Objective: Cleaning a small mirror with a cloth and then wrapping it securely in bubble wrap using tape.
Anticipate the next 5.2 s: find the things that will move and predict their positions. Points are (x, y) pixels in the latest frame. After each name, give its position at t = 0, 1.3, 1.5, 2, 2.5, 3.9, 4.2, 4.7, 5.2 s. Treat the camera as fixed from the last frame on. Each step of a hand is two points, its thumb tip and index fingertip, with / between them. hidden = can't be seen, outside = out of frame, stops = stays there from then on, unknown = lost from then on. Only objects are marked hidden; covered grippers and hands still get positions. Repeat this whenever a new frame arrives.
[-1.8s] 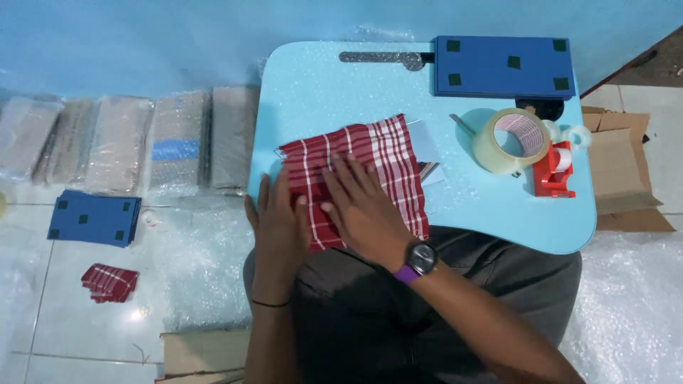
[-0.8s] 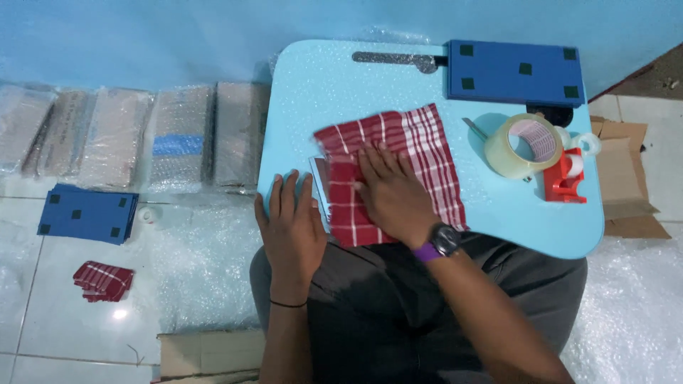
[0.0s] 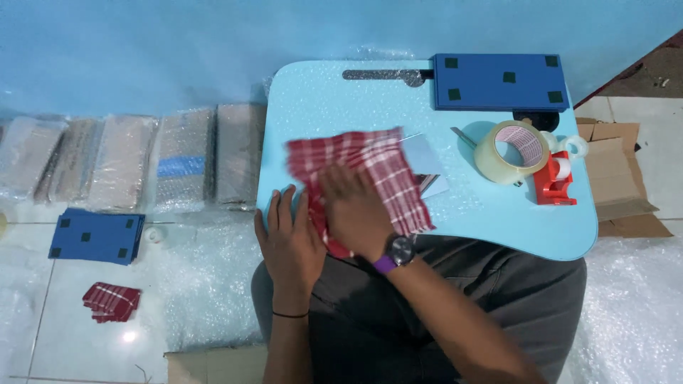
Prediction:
red checked cloth: (361, 183) (352, 190) (410, 177) (352, 203) (387, 168) (512, 231) (564, 245) stops
small blue-backed mirror: (423, 169) (410, 170) (339, 199) (388, 173) (356, 186) (379, 186) (379, 186) (372, 184) (370, 183)
left hand: (311, 219)/(307, 194) (307, 220)/(305, 196) (308, 215)/(306, 195) (308, 216)/(306, 197) (307, 211)/(304, 191) (326, 238)/(313, 213) (316, 248)/(306, 221) (310, 199)/(304, 190) (314, 195)/(306, 186)
right hand: (324, 202)/(321, 176) (314, 211)/(314, 183) (374, 185)/(371, 167) (345, 212)/(320, 199) (399, 165)/(403, 140) (510, 232)/(497, 225) (489, 217)/(475, 194) (433, 168)/(430, 163) (430, 163)/(432, 160)

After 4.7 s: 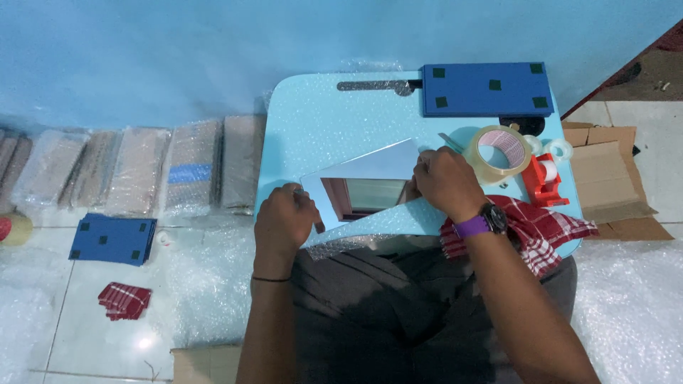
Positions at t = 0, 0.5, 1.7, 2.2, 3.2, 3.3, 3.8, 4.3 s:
small blue-backed mirror: (365, 185) (363, 184) (354, 177) (352, 167) (353, 164) (353, 164) (353, 166) (395, 163)
left hand: (307, 198)/(302, 191) (309, 194)/(303, 187) (292, 177)/(293, 173) (278, 192)/(278, 167) (271, 192)/(274, 165) (269, 192)/(275, 165) (269, 190)/(276, 169) (265, 180)/(257, 153)
right hand: (422, 168)/(421, 164) (419, 163)/(422, 161) (417, 155)/(414, 152) (433, 149)/(413, 136) (421, 173)/(424, 137) (422, 166)/(424, 135) (418, 166)/(427, 142) (496, 146)/(467, 138)

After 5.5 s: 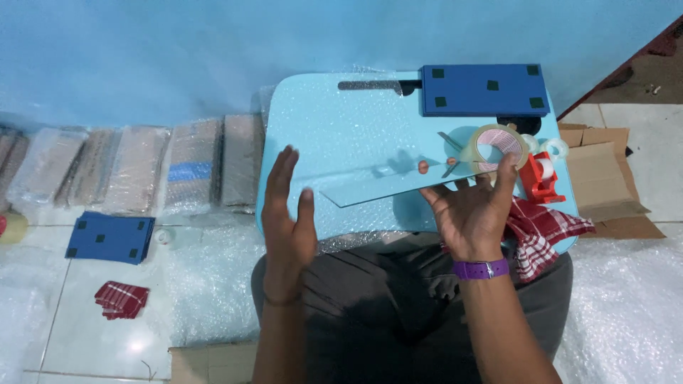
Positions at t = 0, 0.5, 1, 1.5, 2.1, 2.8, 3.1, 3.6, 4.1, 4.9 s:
small blue-backed mirror: (406, 179) (365, 181) (363, 182) (363, 186) (361, 188) (357, 190) (357, 189) (358, 191) stops
left hand: (307, 188)/(296, 149) (311, 230)/(287, 189) (299, 230)/(290, 182) (299, 232)/(292, 190) (296, 232)/(294, 192) (294, 230)/(292, 196) (295, 230)/(291, 196) (301, 232)/(292, 192) (302, 234)/(291, 192) (299, 210)/(294, 179)
right hand: (519, 155)/(475, 152) (459, 153)/(429, 163) (427, 193)/(433, 168) (429, 203)/(433, 177) (423, 211)/(433, 183) (418, 210)/(425, 184) (418, 203)/(423, 178) (414, 204)/(424, 184) (426, 203)/(428, 180) (408, 197)/(406, 177)

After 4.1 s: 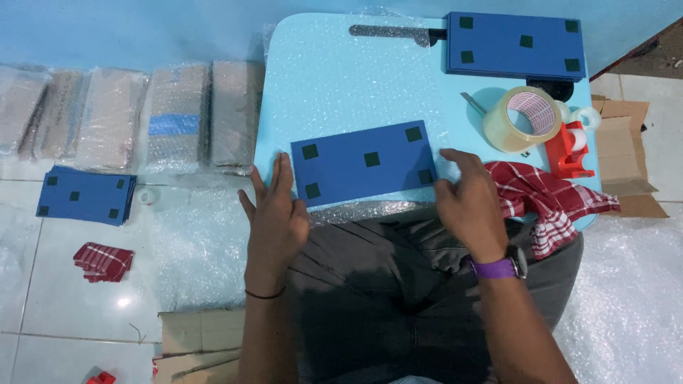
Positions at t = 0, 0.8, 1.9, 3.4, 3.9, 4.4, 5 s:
red checked cloth: (544, 198) (544, 198) (423, 286) (420, 268) (393, 267) (413, 354) (401, 165)
left hand: (300, 208)/(287, 159) (296, 181)/(291, 145) (422, 293)/(422, 264) (394, 267)/(400, 224) (441, 314)/(431, 253) (411, 285)/(389, 308) (335, 209)/(331, 195)
right hand: (442, 178)/(445, 151) (425, 171)/(424, 147) (442, 281)/(432, 257) (410, 299)/(401, 252) (427, 312)/(410, 289) (409, 314)/(404, 321) (428, 181)/(420, 160)

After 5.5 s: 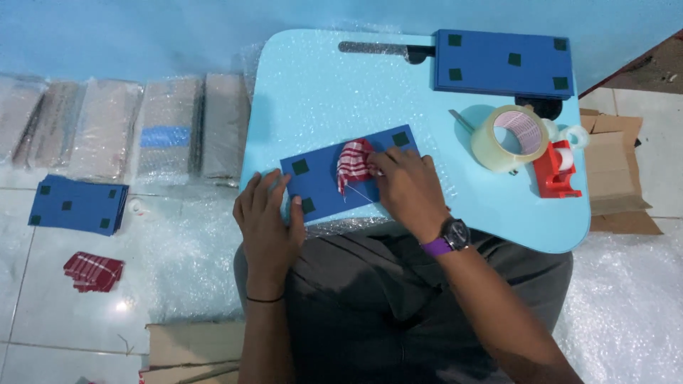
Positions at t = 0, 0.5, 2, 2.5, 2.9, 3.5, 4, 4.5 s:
red checked cloth: (357, 163) (361, 172) (362, 172) (410, 142) (342, 177) (339, 163) (393, 145) (398, 145)
small blue-backed mirror: (347, 174) (349, 175) (347, 172) (354, 174) (356, 163) (358, 169) (347, 173) (351, 172)
right hand: (377, 173)/(369, 162) (384, 173)/(376, 169) (370, 180)/(363, 177) (429, 143)/(417, 131) (307, 205)/(317, 183) (304, 181)/(311, 165) (349, 154)/(360, 147) (366, 158)/(373, 152)

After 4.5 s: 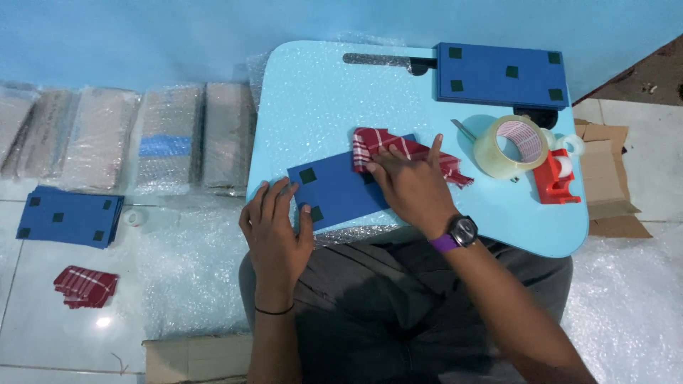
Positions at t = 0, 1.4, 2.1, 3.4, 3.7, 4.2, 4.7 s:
red checked cloth: (403, 155) (353, 188) (344, 187) (389, 198) (384, 201) (400, 172) (346, 192)
left hand: (308, 206)/(298, 187) (301, 210)/(296, 190) (302, 214)/(285, 184) (297, 206)/(287, 181) (296, 206)/(286, 180) stops
right hand: (373, 169)/(377, 162) (316, 213)/(319, 191) (308, 215)/(309, 207) (341, 217)/(349, 205) (347, 219)/(355, 210) (354, 174)/(362, 166) (318, 211)/(310, 200)

